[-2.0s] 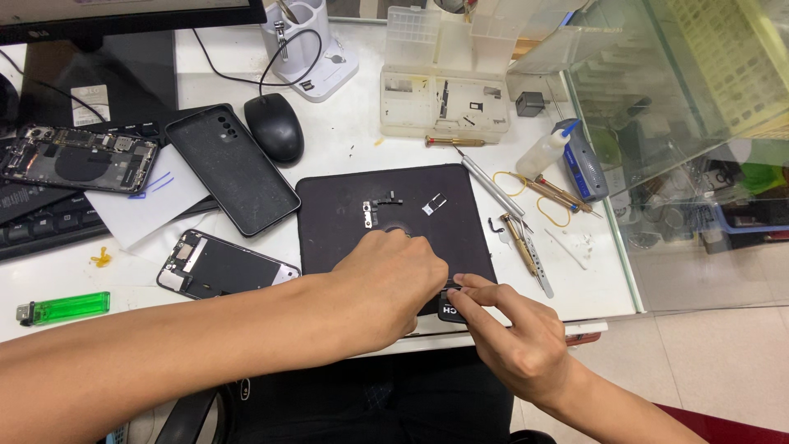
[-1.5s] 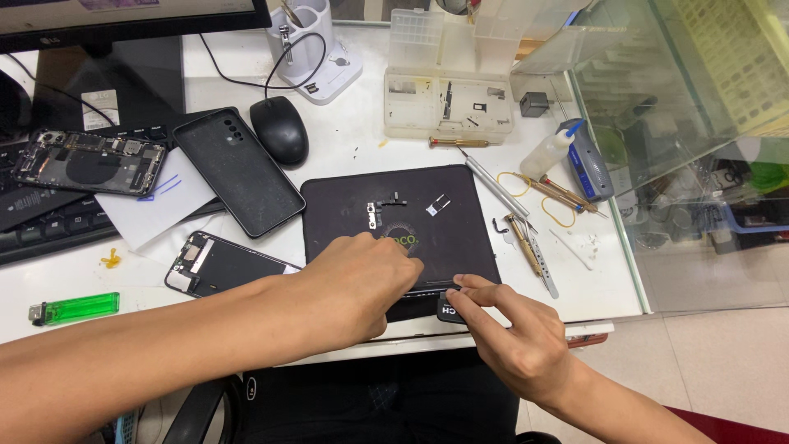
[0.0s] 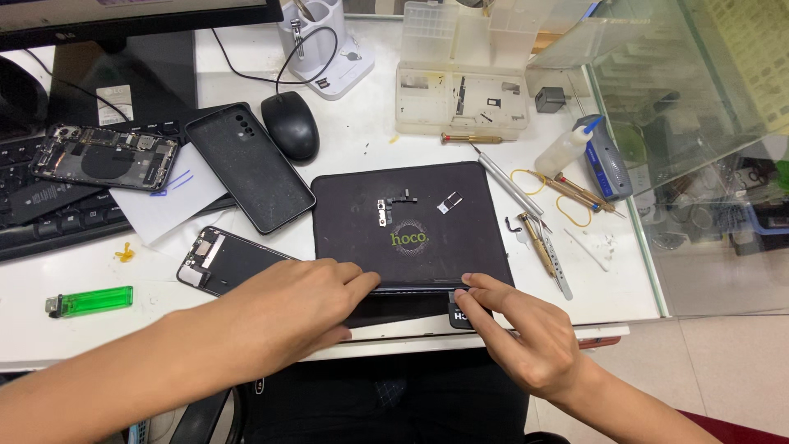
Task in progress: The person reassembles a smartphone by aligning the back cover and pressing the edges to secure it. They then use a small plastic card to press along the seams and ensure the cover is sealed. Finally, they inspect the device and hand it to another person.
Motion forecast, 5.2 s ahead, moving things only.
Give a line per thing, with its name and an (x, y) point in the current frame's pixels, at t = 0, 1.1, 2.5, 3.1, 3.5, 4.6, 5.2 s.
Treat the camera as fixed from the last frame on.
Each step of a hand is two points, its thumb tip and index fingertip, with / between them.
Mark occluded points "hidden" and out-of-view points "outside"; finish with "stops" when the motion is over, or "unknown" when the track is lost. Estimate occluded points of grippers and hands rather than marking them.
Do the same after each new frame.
black smartphone: (397, 303) (411, 377) (426, 430) outside (413, 426) outside outside
small black and silver pry card: (462, 310) (513, 245) stops
left hand: (354, 337)/(377, 283) (418, 320)/(413, 304) (434, 415)/(420, 390) outside/(396, 414) (407, 382)/(406, 377) outside/(400, 439) outside
right hand: (477, 303)/(462, 286) (445, 361)/(435, 299) (467, 420)/(442, 385) (456, 437)/(428, 405) (434, 420)/(430, 370) outside/(416, 432) outside

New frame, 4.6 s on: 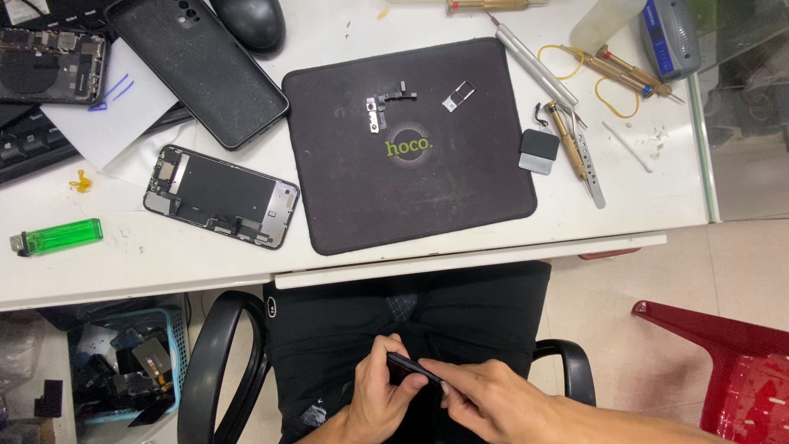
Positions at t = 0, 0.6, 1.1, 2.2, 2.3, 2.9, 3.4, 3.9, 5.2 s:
black smartphone: (415, 385) (424, 399) (421, 398) (397, 194) (396, 193) (374, 164) (405, 197) (421, 201) (424, 195)
left hand: (427, 379)/(406, 364) (435, 407)/(417, 376) (432, 409)/(412, 376) (301, 162)/(345, 143) (313, 169)/(331, 135) (424, 191)/(361, 90) (447, 223)/(410, 130) (449, 232)/(427, 137) (456, 238)/(425, 128)
right hand: (447, 399)/(421, 358) (455, 427)/(457, 424) (463, 418)/(421, 387) (431, 239)/(420, 180) (438, 228)/(427, 179) (445, 218)/(431, 165) (456, 210)/(452, 156) (470, 220)/(474, 178) (470, 212)/(467, 198)

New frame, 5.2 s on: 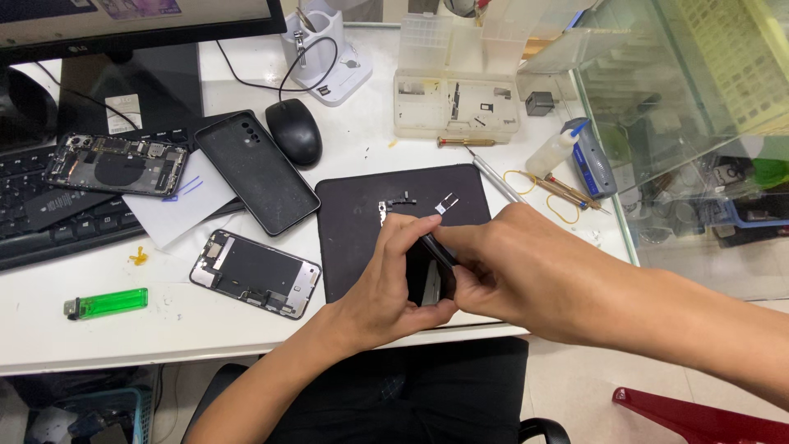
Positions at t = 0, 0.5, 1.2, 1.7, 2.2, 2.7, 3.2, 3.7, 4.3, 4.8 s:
black smartphone: (429, 269) (439, 276) (463, 318) (465, 328) (453, 333) (447, 329) (438, 323) (444, 331) (445, 338) (434, 324)
left hand: (451, 305)/(431, 223) (451, 317)/(427, 216) (445, 317)/(474, 256) (453, 317)/(495, 278) (451, 330)/(495, 299) (458, 337)/(517, 347) (418, 344)/(423, 256) (419, 349)/(423, 278) (418, 350)/(421, 276) (415, 359)/(407, 266)
right hand: (463, 281)/(460, 271) (472, 270)/(429, 231) (515, 330)/(476, 297) (528, 342)/(537, 339) (519, 372)/(540, 363) (500, 366)/(502, 352) (484, 359)/(467, 350) (468, 347)/(469, 339) (433, 318)/(442, 318) (480, 348)/(413, 301)

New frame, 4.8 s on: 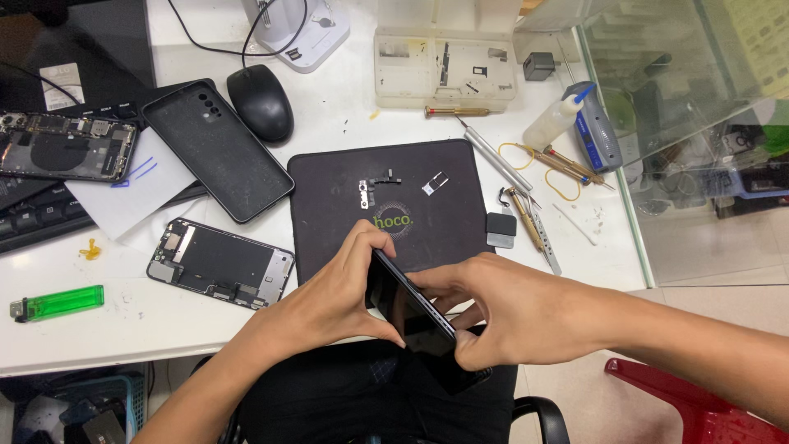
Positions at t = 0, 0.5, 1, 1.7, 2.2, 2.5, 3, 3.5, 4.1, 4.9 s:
black smartphone: (422, 318) (420, 320) (413, 277) (433, 279) (431, 275) (422, 273) (423, 278) (434, 276) (436, 255) (428, 256)
left hand: (402, 353)/(392, 255) (401, 353)/(385, 248) (426, 319)/(376, 207) (478, 283)/(399, 248) (483, 283)/(401, 255) (483, 289)/(399, 246) (485, 304)/(394, 257) (480, 289)/(402, 253) (474, 278)/(396, 231) (474, 276)/(391, 221)
right hand: (470, 347)/(399, 295) (487, 373)/(403, 279) (454, 347)/(444, 258) (481, 293)/(467, 250) (475, 288)/(439, 248) (463, 274)/(448, 253) (485, 312)/(427, 242) (515, 319)/(427, 230) (504, 289)/(432, 218) (474, 268)/(467, 225)

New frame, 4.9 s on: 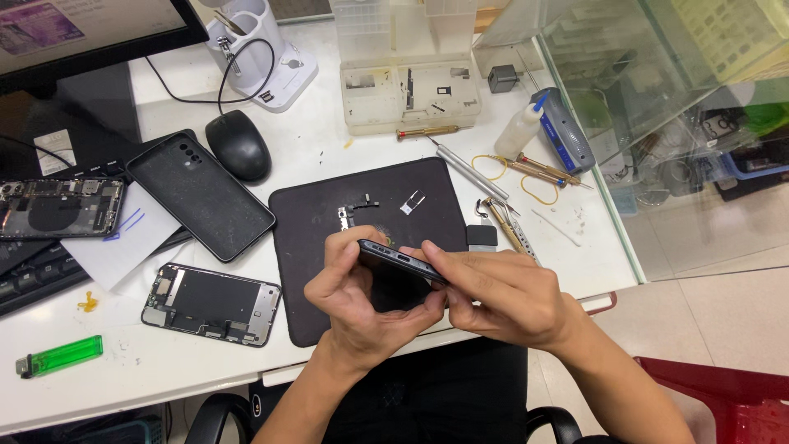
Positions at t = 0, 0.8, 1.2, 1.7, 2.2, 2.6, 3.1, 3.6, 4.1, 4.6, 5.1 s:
black smartphone: (399, 275) (396, 286) (395, 283) (405, 296) (412, 282) (435, 291) (401, 317) (415, 334) (402, 277) (395, 264) (394, 266)
left hand: (451, 289)/(356, 246) (461, 301)/(365, 267) (460, 299)/(361, 245) (453, 304)/(378, 248) (443, 305)/(369, 235) (457, 320)/(405, 250) (364, 309)/(333, 253) (370, 305)/(351, 249) (434, 337)/(372, 212) (422, 317)/(368, 201) (426, 322)/(369, 208)
right hand: (448, 281)/(431, 242) (440, 331)/(379, 258) (430, 335)/(381, 238) (398, 263)/(402, 247) (379, 251)/(402, 235) (450, 255)/(438, 239) (497, 339)/(468, 310) (442, 323)/(444, 294) (432, 306)/(419, 241) (424, 289)/(425, 184) (421, 276)/(415, 187)

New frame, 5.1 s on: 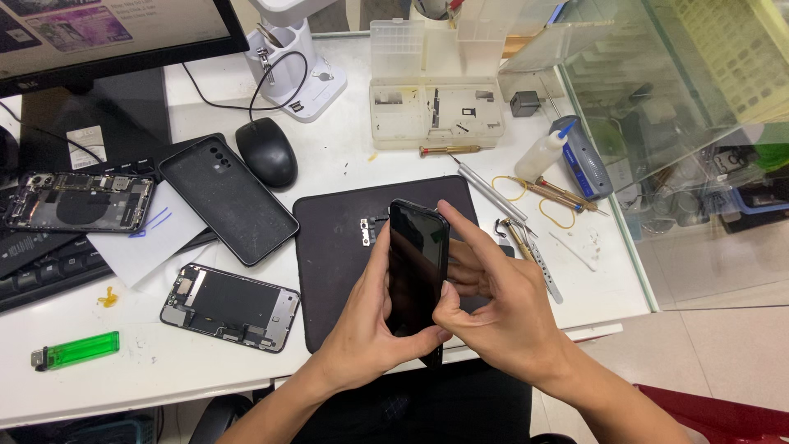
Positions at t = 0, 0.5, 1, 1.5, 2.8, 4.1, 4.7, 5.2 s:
black smartphone: (417, 276) (429, 284) (423, 280) (424, 301) (402, 295) (426, 299) (427, 301) (422, 293)
small black and silver pry card: (507, 252) (507, 252) (507, 252) (507, 252) (513, 265) (380, 322) (384, 328) (381, 320)
left hand: (446, 334)/(392, 218) (454, 346)/(408, 222) (453, 336)/(399, 224) (408, 281)/(445, 279) (413, 301)/(343, 272) (414, 301)/(369, 281) (414, 307)/(370, 283) (409, 298)/(367, 283)
right hand: (444, 288)/(444, 201) (462, 258)/(454, 216) (456, 258)/(442, 201) (427, 392)/(416, 325) (495, 281)/(489, 246) (393, 338)/(386, 310) (401, 341)/(394, 315) (395, 329)/(388, 306)

